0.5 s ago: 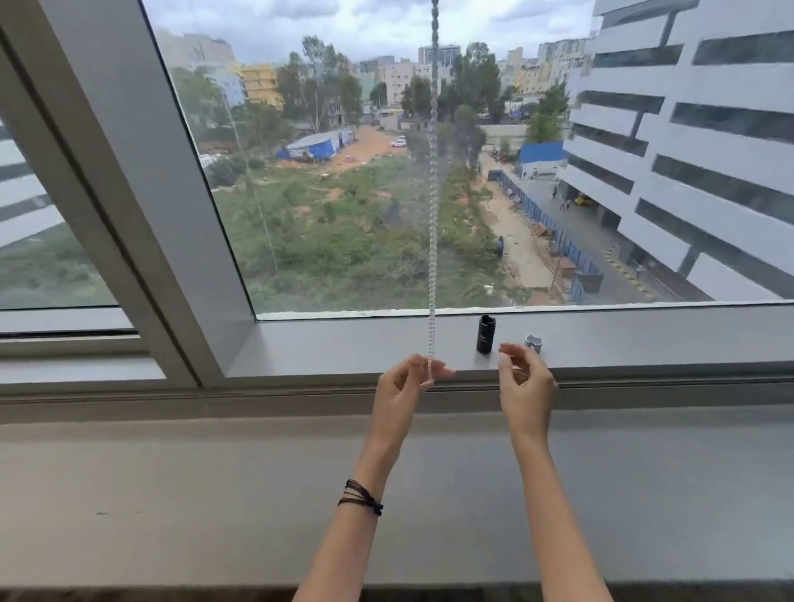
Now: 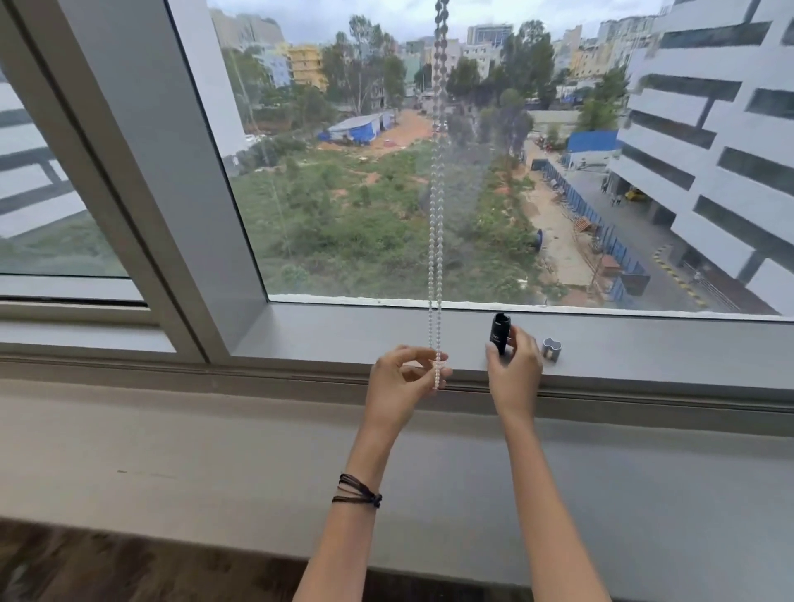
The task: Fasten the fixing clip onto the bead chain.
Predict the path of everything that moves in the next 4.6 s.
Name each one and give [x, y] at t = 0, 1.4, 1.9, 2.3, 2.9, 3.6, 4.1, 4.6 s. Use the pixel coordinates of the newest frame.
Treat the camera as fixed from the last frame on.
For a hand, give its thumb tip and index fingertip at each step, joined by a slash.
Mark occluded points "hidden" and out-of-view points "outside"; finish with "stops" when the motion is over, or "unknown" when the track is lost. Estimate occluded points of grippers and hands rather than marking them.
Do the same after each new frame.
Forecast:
white bead chain: [439, 230] [477, 246] [480, 251] [489, 247] [503, 249] [486, 238] [474, 237] [486, 238]
black cylindrical chain weight: [500, 333] [459, 385] [450, 390] [441, 378] [439, 366] [430, 358] [421, 361] [423, 362]
small gray fixing clip: [551, 349] [551, 349] [551, 349] [551, 349] [551, 349] [551, 349] [548, 351] [437, 324]
left hand: [451, 368]/[449, 361] [455, 384]/[457, 352] [456, 382]/[458, 351] [459, 381]/[460, 348] [454, 377]/[457, 350] [448, 366]/[446, 337] [440, 366]/[438, 335] [441, 365]/[442, 338]
right hand: [491, 343]/[503, 326] [456, 394]/[446, 383] [446, 402]/[434, 387] [442, 391]/[431, 370] [442, 378]/[446, 363] [438, 371]/[438, 359] [550, 354]/[548, 337] [444, 332]/[443, 313]

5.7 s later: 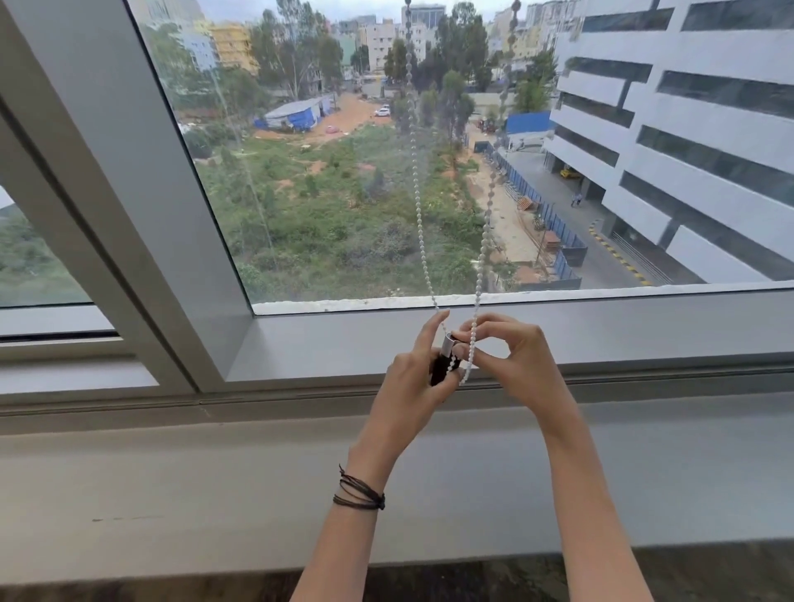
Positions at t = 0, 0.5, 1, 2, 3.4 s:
white bead chain: [483, 242] [506, 243] [479, 244] stops
black cylindrical chain weight: [440, 369] [444, 378] [447, 379] [441, 386] [446, 409]
small gray fixing clip: [449, 344] [449, 351] [454, 350] [441, 357] [448, 385]
left hand: [464, 362]/[448, 307] [462, 366]/[462, 315] [466, 364]/[459, 318] [437, 351]/[449, 347] [443, 393]/[444, 377]
right hand: [453, 348]/[455, 346] [456, 355]/[448, 338] [460, 349]/[459, 344] [436, 397]/[446, 366] [445, 402]/[447, 382]

